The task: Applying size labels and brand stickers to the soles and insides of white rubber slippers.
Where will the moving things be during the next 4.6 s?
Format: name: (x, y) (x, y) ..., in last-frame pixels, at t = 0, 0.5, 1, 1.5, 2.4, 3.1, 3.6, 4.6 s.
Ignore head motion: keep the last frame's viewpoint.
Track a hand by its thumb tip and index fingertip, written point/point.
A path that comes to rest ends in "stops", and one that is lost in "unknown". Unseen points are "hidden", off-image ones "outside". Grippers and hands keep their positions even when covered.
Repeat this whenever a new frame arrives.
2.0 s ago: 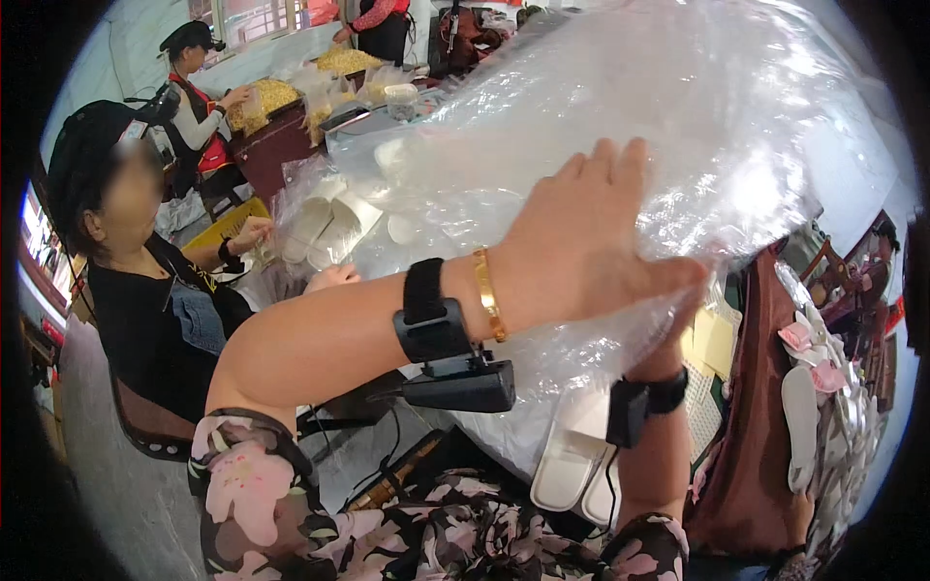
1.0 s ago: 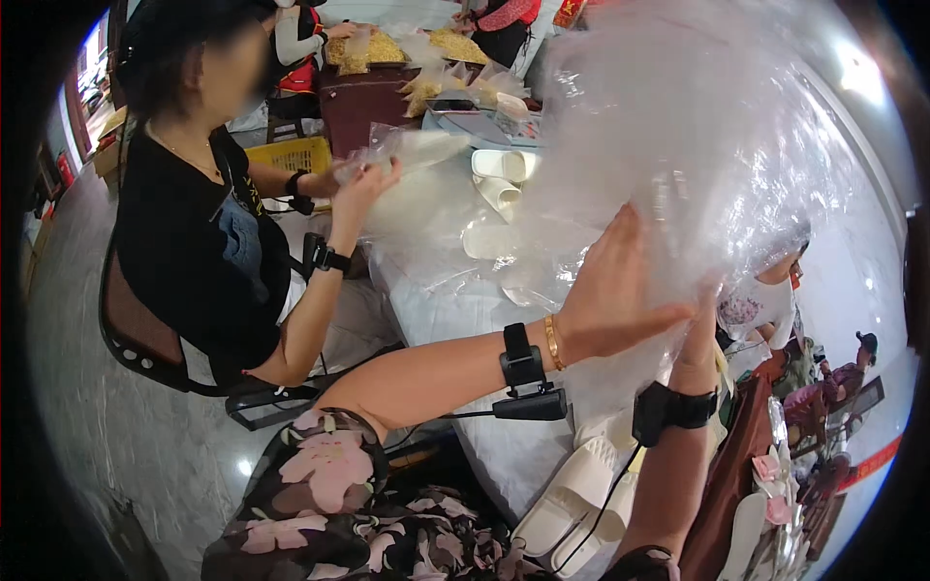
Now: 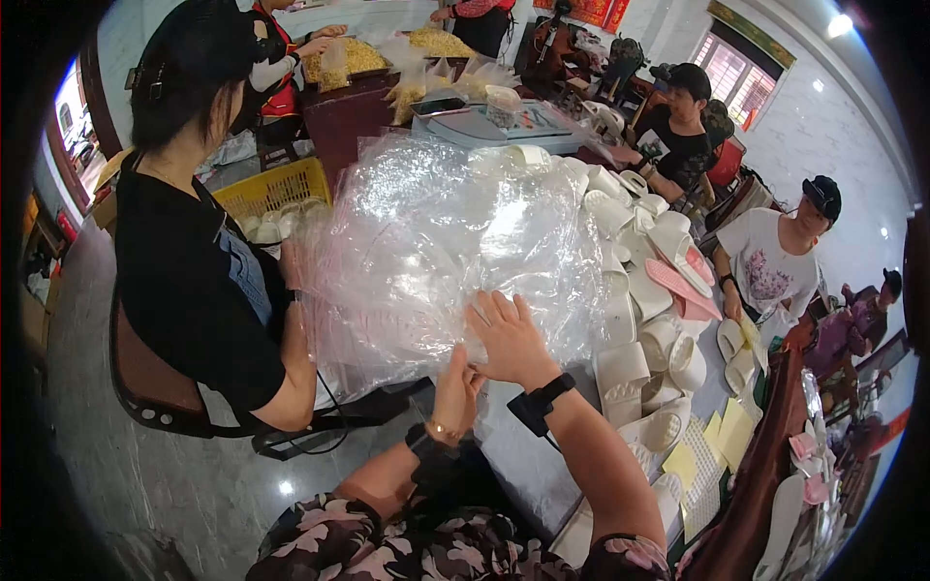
stack of clear plastic bags: (450, 254) (467, 238) (496, 277) (595, 323) stops
left hand: (460, 349)/(474, 345) (447, 305)/(456, 309) (450, 332)/(454, 332) (586, 483)/(594, 472) (583, 558)/(605, 547) (585, 558)/(606, 547) (611, 560)/(616, 555) (613, 559)/(613, 557)
right hand: (477, 359)/(473, 309) (527, 393)/(523, 360) (666, 521)/(682, 505) (609, 560)/(616, 555) (599, 559)/(605, 559) (606, 564)/(609, 563) (615, 568)/(618, 565) (614, 563)/(618, 559)

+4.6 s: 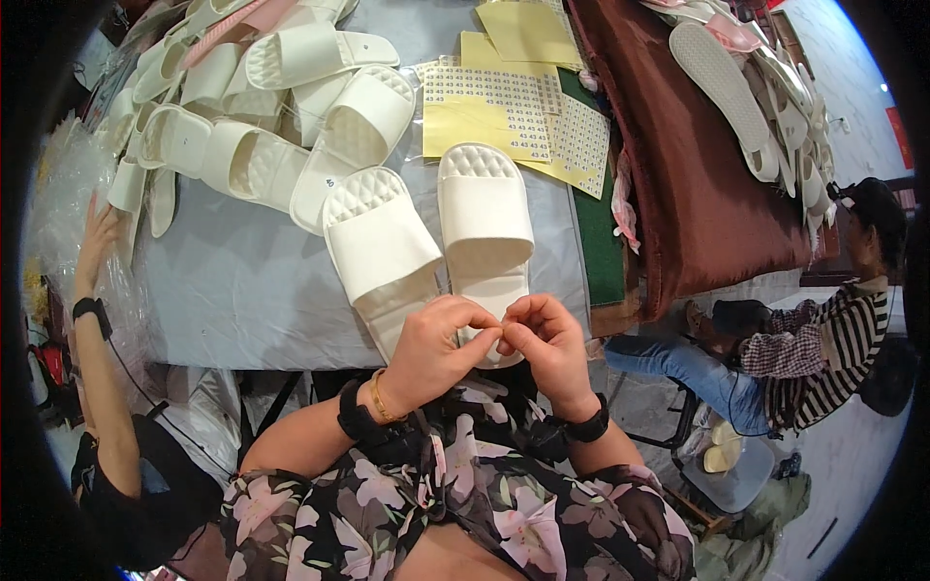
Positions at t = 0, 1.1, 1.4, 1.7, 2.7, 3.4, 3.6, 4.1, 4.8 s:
small number sticker: hidden hidden hidden hidden hidden hidden hidden (571, 179) (495, 320)
left hand: (491, 332)/(490, 327) (491, 333)/(485, 326) (471, 314)/(469, 310) (478, 325)/(492, 291) (493, 335)/(494, 285) unknown
right hand: (509, 326)/(511, 314) (614, 343)/(612, 338) (614, 353)/(612, 346) (634, 320)/(633, 316) (569, 178)/(575, 173) (571, 172)/(575, 172) (572, 172)/(576, 172) (574, 187)/(576, 184) (512, 332)/(509, 323)

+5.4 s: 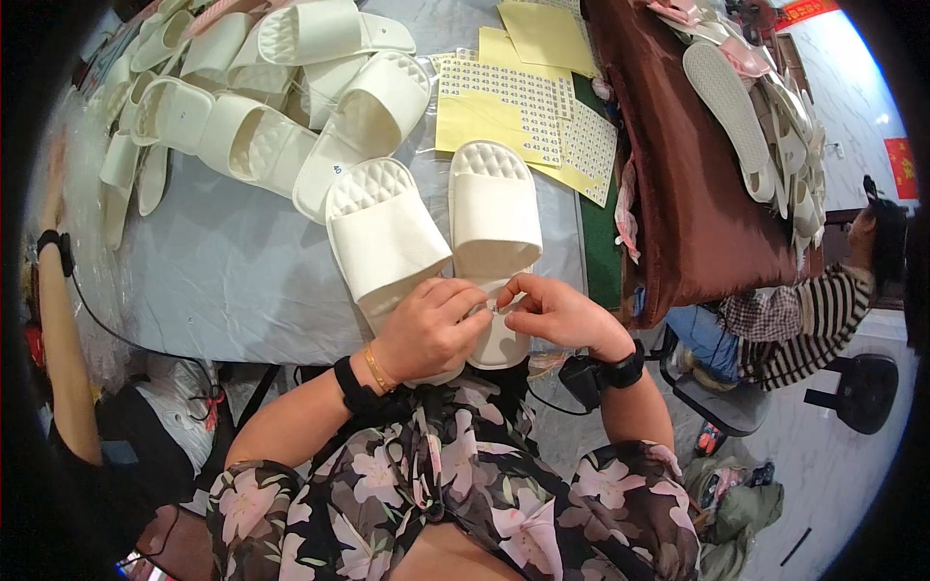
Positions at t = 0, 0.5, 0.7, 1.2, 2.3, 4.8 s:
white left-foot slipper: (389, 257) (389, 257) (389, 257) (403, 275) (367, 210) (381, 121)
white right-foot slipper: (496, 250) (496, 250) (494, 253) (495, 253) (454, 242) hidden
white rubber slipper: (729, 119) (729, 119) (729, 119) (729, 119) (729, 119) (717, 101)
left hand: (470, 331)/(484, 313) (479, 329)/(499, 303) (446, 327)/(468, 292) (364, 286)/(349, 230) (425, 248)/(399, 238) unknown
right hand: (509, 322)/(503, 307) (524, 298)/(522, 288) (527, 291)/(526, 284) (528, 250)/(538, 230) (493, 257)/(498, 238) (749, 151)/(735, 150)

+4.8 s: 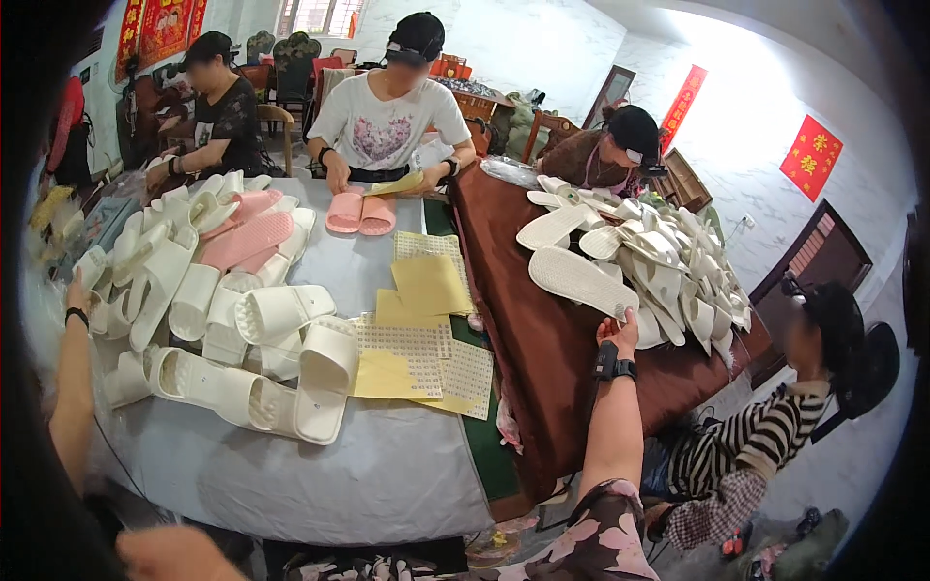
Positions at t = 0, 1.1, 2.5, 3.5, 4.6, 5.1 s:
white rubber slipper: (584, 283) (517, 350) (432, 416) (461, 428) (429, 462) (426, 458)
white rubber slipper: hidden (419, 418) (401, 491) (396, 487) (358, 472) (358, 473)
right hand: (629, 308)/(618, 314) (645, 383)/(618, 363) (463, 458)/(464, 440) (483, 481)/(473, 465) (452, 496)/(453, 484) (478, 446)/(477, 441)

